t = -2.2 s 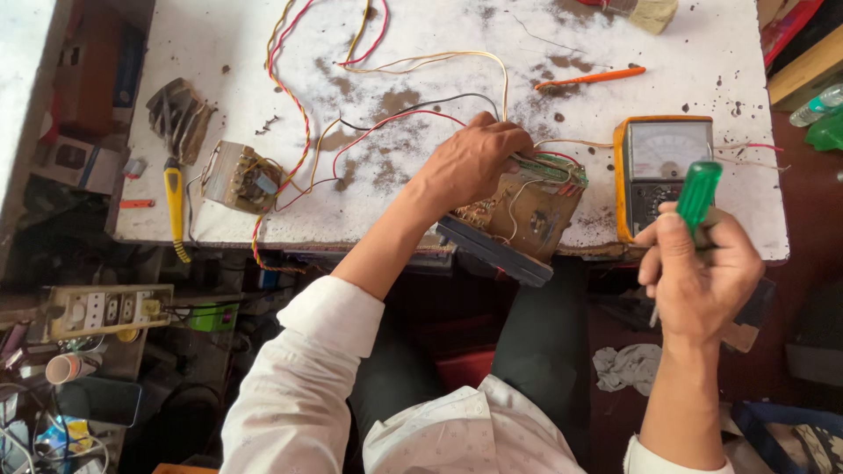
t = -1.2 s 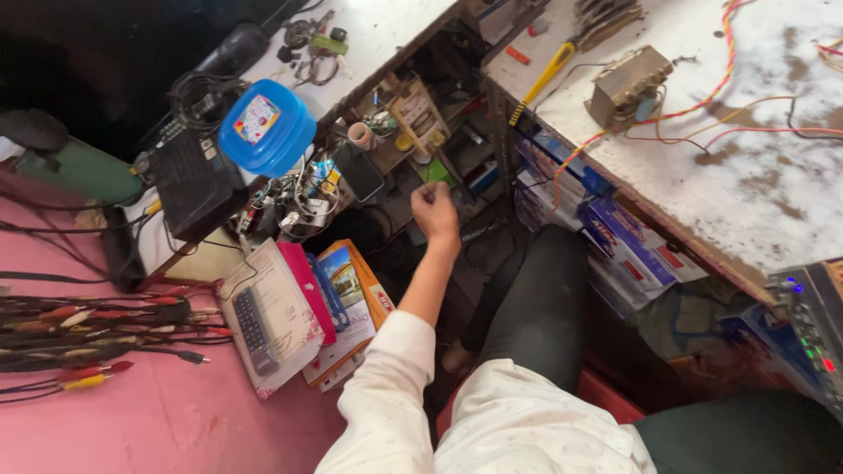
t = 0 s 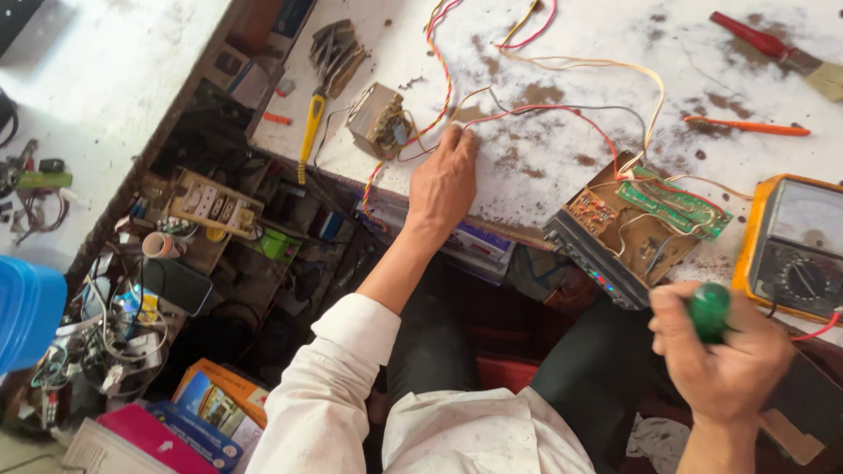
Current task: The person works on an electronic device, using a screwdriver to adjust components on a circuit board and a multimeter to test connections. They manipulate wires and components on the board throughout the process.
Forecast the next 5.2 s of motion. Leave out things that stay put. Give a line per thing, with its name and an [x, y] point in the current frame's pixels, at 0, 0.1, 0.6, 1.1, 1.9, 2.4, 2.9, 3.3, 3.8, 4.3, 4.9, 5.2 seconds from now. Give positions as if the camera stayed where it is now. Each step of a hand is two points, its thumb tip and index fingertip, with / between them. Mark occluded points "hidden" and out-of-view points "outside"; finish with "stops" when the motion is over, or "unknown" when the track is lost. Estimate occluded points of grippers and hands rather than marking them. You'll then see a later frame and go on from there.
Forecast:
green-handled screwdriver: [709, 313] [685, 305] [466, 158] [449, 153] [739, 262] [755, 342] [727, 341] [727, 335] [725, 335] [714, 332] [719, 316] [760, 356]
metal screwdriver shaft: hidden hidden hidden [542, 209] hidden hidden hidden hidden hidden hidden hidden [659, 340]
thin red wire: [540, 108] [540, 108] [552, 114] [562, 124] [543, 123] stops
left hand: [467, 154]/[467, 129] [466, 152]/[462, 130] [451, 164]/[459, 157] [446, 183]/[445, 179] [418, 219]/[437, 201] [472, 250]/[484, 244] [435, 189]/[450, 162] [416, 213]/[432, 190] [395, 205]/[396, 193] [397, 211]/[389, 190] [631, 331]/[642, 268] [673, 368]/[680, 313]
right hand: [665, 292]/[666, 299] [644, 285]/[649, 286] [482, 171]/[475, 134] [461, 159]/[465, 152] [675, 249]/[679, 246] [703, 317]/[704, 325] [680, 314]/[682, 323] [680, 308]/[681, 318] [681, 309]/[682, 317] [675, 306]/[678, 311] [686, 334]/[704, 302] [700, 354]/[731, 327]

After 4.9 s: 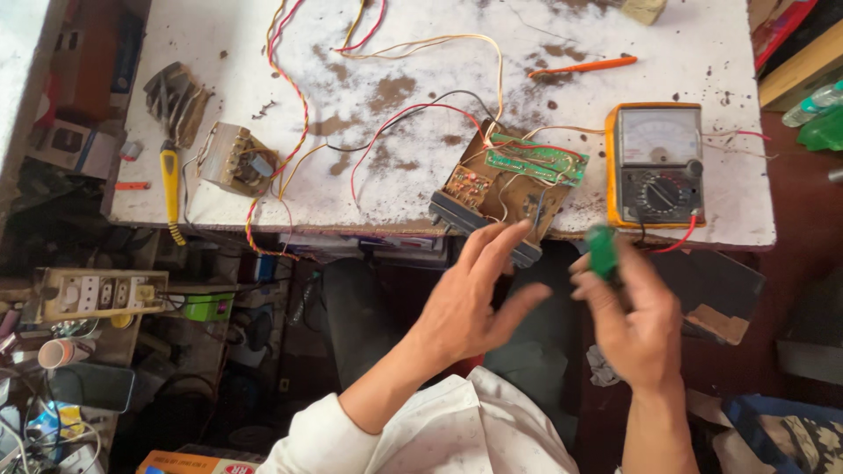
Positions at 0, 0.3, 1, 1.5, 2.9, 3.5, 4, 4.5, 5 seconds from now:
green-handled screwdriver: [603, 253] [625, 287] [623, 287] [749, 267] [531, 281] [515, 302] [621, 275] [634, 238] [614, 192]
metal screwdriver shaft: hidden [544, 299] [559, 299] [402, 220] [462, 236] [478, 249] [557, 223] [631, 200] [611, 135]
open electronic device with black front panel: [503, 195] [503, 195] [503, 195] [503, 195] [503, 195] [503, 195] [503, 195] [520, 210] [513, 199]
green circuit board: [536, 159] [536, 159] [536, 159] [536, 159] [536, 159] [536, 159] [536, 159] [552, 171] [549, 153]
left hand: [530, 294]/[521, 232] [564, 321]/[560, 265] [524, 325]/[540, 311] [412, 221]/[415, 214] [439, 222]/[458, 217] [468, 229]/[489, 248] [544, 241]/[555, 217] [506, 168]/[534, 137] [504, 146]/[532, 123]
right hand: [581, 278]/[589, 243] [577, 302]/[598, 267] [617, 295]/[643, 264] [716, 266]/[763, 256] [518, 293]/[531, 271] [526, 312]/[506, 329] [600, 279]/[609, 265] [608, 223]/[621, 216] [593, 181]/[601, 173]

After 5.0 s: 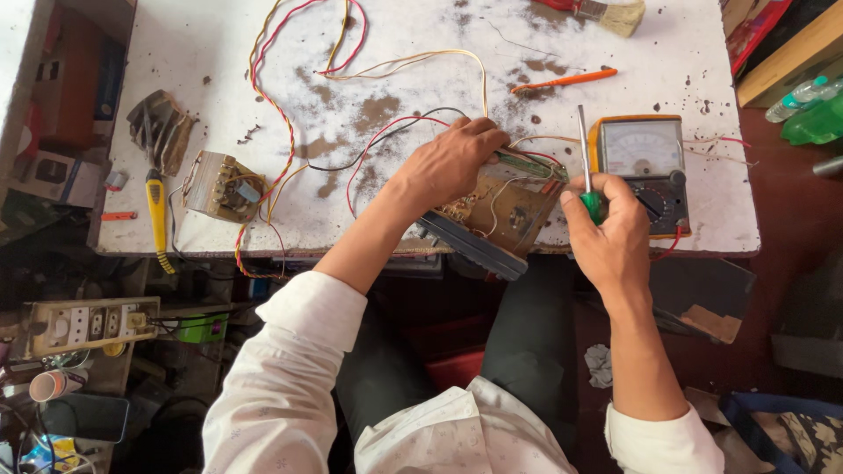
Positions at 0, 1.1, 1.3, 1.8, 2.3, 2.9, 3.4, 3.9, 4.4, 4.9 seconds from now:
green-handled screwdriver: [590, 204] [613, 235] [607, 212] [597, 174] [580, 155] [651, 173] [612, 131] [570, 108] [586, 111] [553, 92]
metal screwdriver shaft: [584, 147] [608, 191] [607, 153] [603, 115] [573, 113] [614, 105] [531, 146] [507, 145] [512, 132] [488, 122]
left hand: [479, 162]/[505, 137] [482, 156]/[507, 138] [478, 160]/[504, 132] [477, 155]/[502, 136] [489, 167]/[502, 138] [501, 140]/[502, 139] [497, 133]/[500, 139] [481, 186]/[504, 136] [487, 177]/[499, 139] [486, 171]/[492, 136]
right hand: [569, 194]/[576, 186] [591, 227]/[610, 217] [581, 199]/[597, 196] [559, 169]/[570, 165] [557, 154]/[562, 161] [634, 187]/[660, 150] [591, 137]/[644, 98] [546, 106]/[591, 65] [557, 114]/[607, 75] [527, 97]/[572, 55]

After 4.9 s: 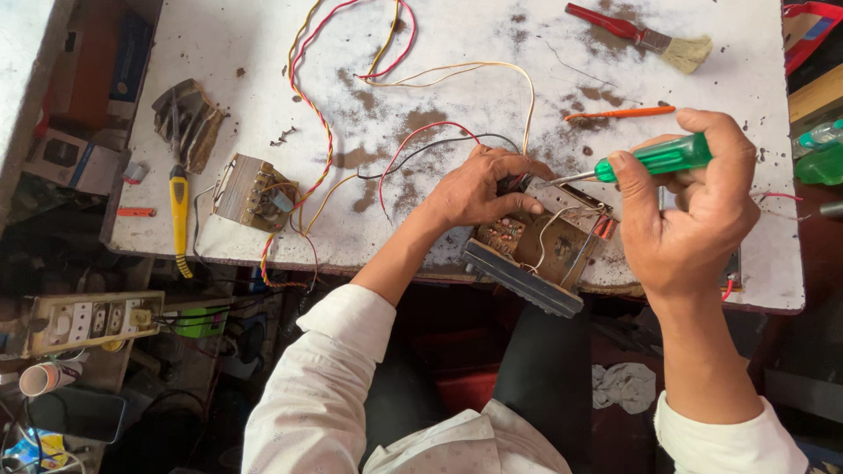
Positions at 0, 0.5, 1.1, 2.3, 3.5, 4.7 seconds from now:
green-handled screwdriver: [651, 159] [627, 136] [592, 154] [625, 154] [598, 162] [588, 146]
metal screwdriver shaft: [569, 179] [561, 168] [550, 174] [556, 176] [551, 173] [551, 181]
right hand: [618, 159]/[681, 125] [581, 137]/[639, 98] [565, 160]/[591, 126] [584, 157]/[633, 118] [566, 164]/[595, 144] [586, 139]/[580, 114]

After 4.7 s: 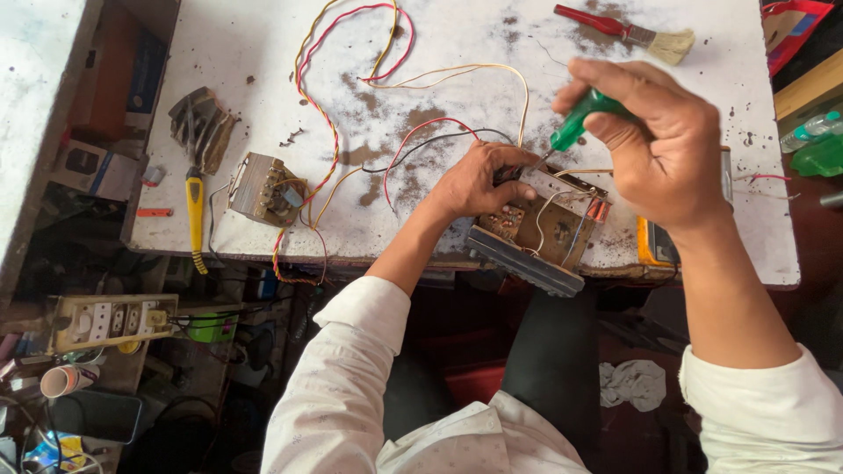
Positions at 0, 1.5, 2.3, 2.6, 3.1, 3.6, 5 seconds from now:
green-handled screwdriver: [577, 121] [595, 119] [662, 144] [662, 147] [621, 186] [632, 150] [638, 150]
metal screwdriver shaft: [545, 155] [560, 161] [596, 180] [597, 180] [584, 190] [583, 181] [596, 175]
right hand: [576, 115]/[569, 91] [577, 125]/[592, 74] [632, 145]/[678, 110] [638, 143]/[674, 116] [610, 179]/[625, 165] [616, 152]/[631, 119] [626, 144]/[632, 109]

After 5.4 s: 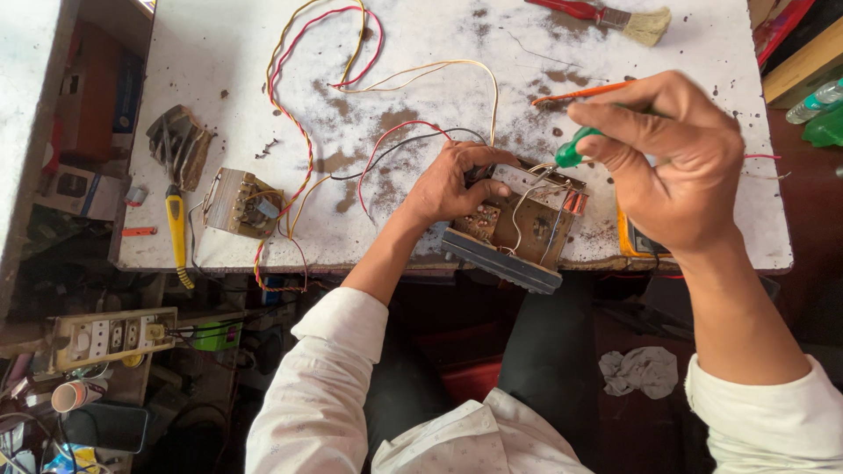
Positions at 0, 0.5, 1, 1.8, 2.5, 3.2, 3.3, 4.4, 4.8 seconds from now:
green-handled screwdriver: [577, 147] [575, 138] [580, 141] [583, 145] [583, 138] [675, 135] [689, 150] [624, 154] [622, 152]
metal screwdriver shaft: [544, 174] [541, 176] [544, 177] [543, 181] [543, 177] [584, 169] [594, 190] [578, 186] [577, 187]
right hand: [572, 141]/[574, 108] [576, 139]/[574, 90] [572, 135]/[566, 97] [553, 158]/[563, 101] [575, 149]/[571, 87] [651, 136]/[692, 94] [654, 153]/[705, 112] [603, 150]/[626, 117] [615, 168]/[628, 111]

